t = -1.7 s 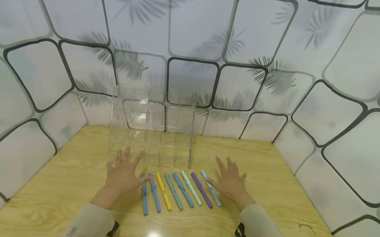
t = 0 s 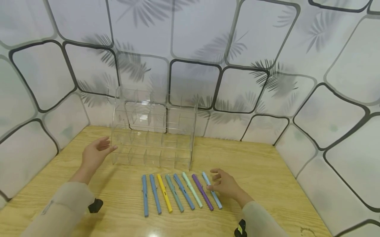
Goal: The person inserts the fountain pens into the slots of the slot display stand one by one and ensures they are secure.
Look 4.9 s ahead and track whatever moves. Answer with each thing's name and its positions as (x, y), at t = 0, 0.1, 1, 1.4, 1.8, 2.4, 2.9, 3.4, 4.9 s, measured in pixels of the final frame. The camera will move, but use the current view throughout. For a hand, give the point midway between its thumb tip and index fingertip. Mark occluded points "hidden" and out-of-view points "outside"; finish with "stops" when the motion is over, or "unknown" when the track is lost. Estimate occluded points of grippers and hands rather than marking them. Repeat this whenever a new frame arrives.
light blue fountain pen: (213, 190) (213, 190) (213, 190) (211, 183) (211, 171) (200, 151) (189, 127) (180, 110) (164, 114)
right hand: (208, 179) (207, 180) (207, 183) (207, 175) (206, 161) (201, 143) (197, 122) (188, 107) (170, 110)

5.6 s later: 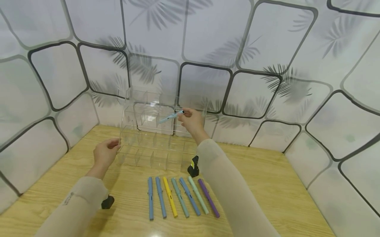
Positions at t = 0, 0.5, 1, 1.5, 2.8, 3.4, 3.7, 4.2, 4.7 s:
right hand: (179, 111) (180, 111) (181, 110) (189, 113) (202, 162) (205, 181) (204, 187) (204, 192) (205, 185)

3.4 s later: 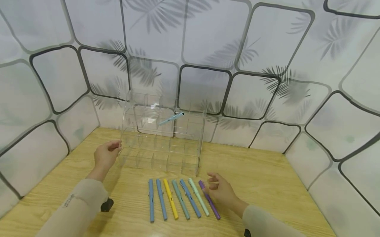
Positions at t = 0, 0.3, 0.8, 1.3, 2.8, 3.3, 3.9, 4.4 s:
purple fountain pen: (210, 200) (210, 200) (210, 199) (211, 194) (204, 132) (204, 117) (195, 115) (190, 118)
right hand: (205, 182) (205, 189) (205, 193) (205, 186) (210, 128) (209, 113) (199, 112) (193, 116)

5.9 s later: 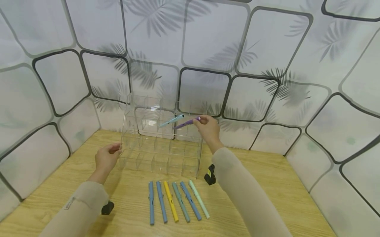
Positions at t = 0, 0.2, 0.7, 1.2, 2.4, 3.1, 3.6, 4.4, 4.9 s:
right hand: (196, 118) (197, 118) (197, 117) (196, 117) (196, 117) (197, 116) (207, 123) (207, 163) (201, 181)

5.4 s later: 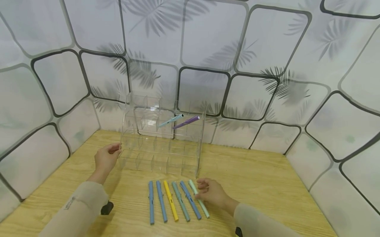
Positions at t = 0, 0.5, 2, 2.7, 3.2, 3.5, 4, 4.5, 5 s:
pale mint green fountain pen: (199, 198) (200, 197) (195, 168) (215, 137) (218, 122) (212, 121) (204, 120) (201, 123) (200, 123)
right hand: (195, 190) (195, 192) (202, 164) (223, 136) (226, 121) (219, 117) (209, 117) (205, 119) (204, 121)

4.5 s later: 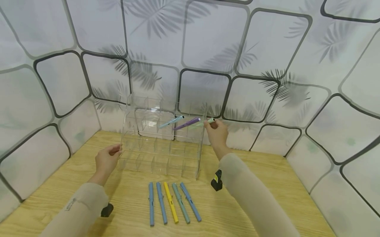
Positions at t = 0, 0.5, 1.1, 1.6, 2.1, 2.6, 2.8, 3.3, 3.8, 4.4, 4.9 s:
right hand: (205, 121) (204, 122) (206, 117) (207, 118) (206, 119) (212, 123) (214, 132) (210, 157) (201, 175) (189, 191) (185, 195)

